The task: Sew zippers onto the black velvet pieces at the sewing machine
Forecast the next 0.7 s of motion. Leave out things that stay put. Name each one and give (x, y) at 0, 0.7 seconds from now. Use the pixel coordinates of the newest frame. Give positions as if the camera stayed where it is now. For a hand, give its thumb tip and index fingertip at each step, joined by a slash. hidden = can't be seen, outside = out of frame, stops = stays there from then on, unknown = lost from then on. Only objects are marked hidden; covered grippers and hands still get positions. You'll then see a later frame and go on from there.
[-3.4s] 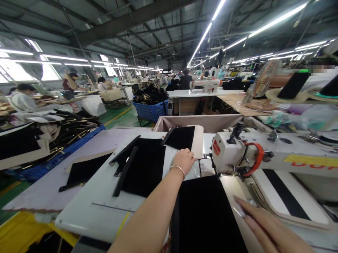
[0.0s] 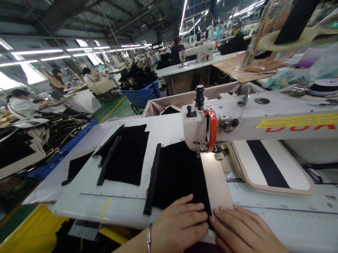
black velvet piece with zipper: (177, 177) (173, 152)
beige panel: (215, 183) (210, 164)
left hand: (203, 236)/(209, 230) (197, 187)/(203, 185)

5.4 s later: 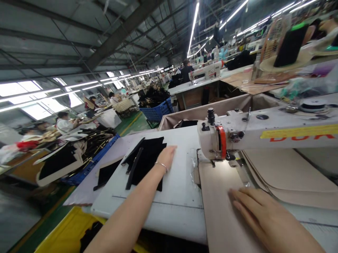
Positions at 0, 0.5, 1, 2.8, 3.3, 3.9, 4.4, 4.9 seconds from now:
black velvet piece with zipper: (146, 164) (148, 175) (199, 213) (199, 207) (200, 197) (193, 177) (193, 163) (190, 149)
beige panel with striped face: (224, 207) (225, 207) (241, 223) (240, 207) (239, 202) (232, 187) (227, 174) (223, 167)
left hand: (177, 153)/(181, 150) (158, 149)/(158, 147) (204, 173)/(207, 171) outside (225, 218)/(229, 197) (219, 223)/(228, 219) (216, 196)/(222, 193) (211, 175)/(215, 174)
right hand: (239, 212)/(231, 196) (224, 192)/(215, 176) (225, 190)/(217, 175) unknown

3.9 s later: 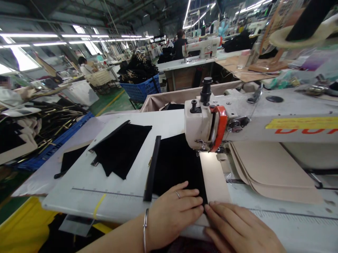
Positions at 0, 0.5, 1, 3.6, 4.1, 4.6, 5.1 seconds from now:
black velvet piece with zipper: (173, 167) (175, 151) (172, 136) hidden hidden hidden hidden
beige panel with striped face: (214, 179) (211, 165) (207, 157) hidden hidden hidden hidden
beige panel with striped face: (270, 166) (270, 166) (270, 166) (216, 218) (206, 207) (203, 203) (205, 201)
left hand: (196, 219)/(205, 213) (196, 189)/(202, 185) (193, 165)/(198, 164) (204, 204)/(216, 189) (194, 171)/(202, 167) (193, 168)/(202, 163) (194, 167)/(202, 162)
right hand: (215, 227)/(207, 210) (209, 200)/(203, 186) (204, 179)/(200, 167) unknown

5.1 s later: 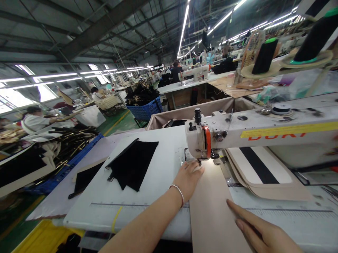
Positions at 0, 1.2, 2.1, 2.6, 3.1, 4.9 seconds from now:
black velvet piece with zipper: (134, 164) (169, 192) (185, 217) (188, 210) (189, 211) (182, 180)
beige panel with striped face: (212, 207) (211, 210) (227, 225) (227, 219) (229, 221) (217, 186)
left hand: (198, 176)/(205, 170) (170, 167)/(172, 165) (193, 174)/(190, 170) (197, 166)/(197, 168) (200, 179)/(203, 173) (207, 229)/(215, 221)
right hand: (239, 223)/(227, 202) (209, 185)/(202, 173) (207, 185)/(202, 170) (206, 186)/(202, 169) (207, 186)/(202, 172) unknown

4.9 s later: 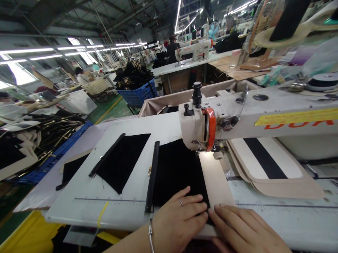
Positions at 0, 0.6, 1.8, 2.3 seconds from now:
black velvet piece with zipper: (176, 174) (175, 154) (170, 132) (170, 132)
beige panel with striped face: (215, 181) (211, 166) (202, 156) (202, 156)
left hand: (202, 230)/(211, 220) (198, 191)/(203, 188) (190, 156)/(196, 157) (191, 158)/(195, 158)

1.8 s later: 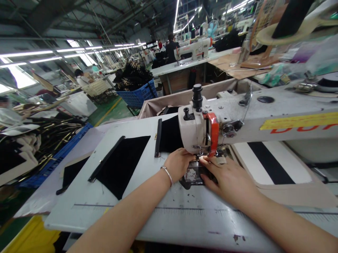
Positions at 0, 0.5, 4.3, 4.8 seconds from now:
beige panel with striped face: (270, 164) (270, 164) (212, 211) (206, 209)
left hand: (191, 159)/(197, 160) (192, 161)/(196, 161) (202, 178)/(205, 169) (142, 141)/(144, 137)

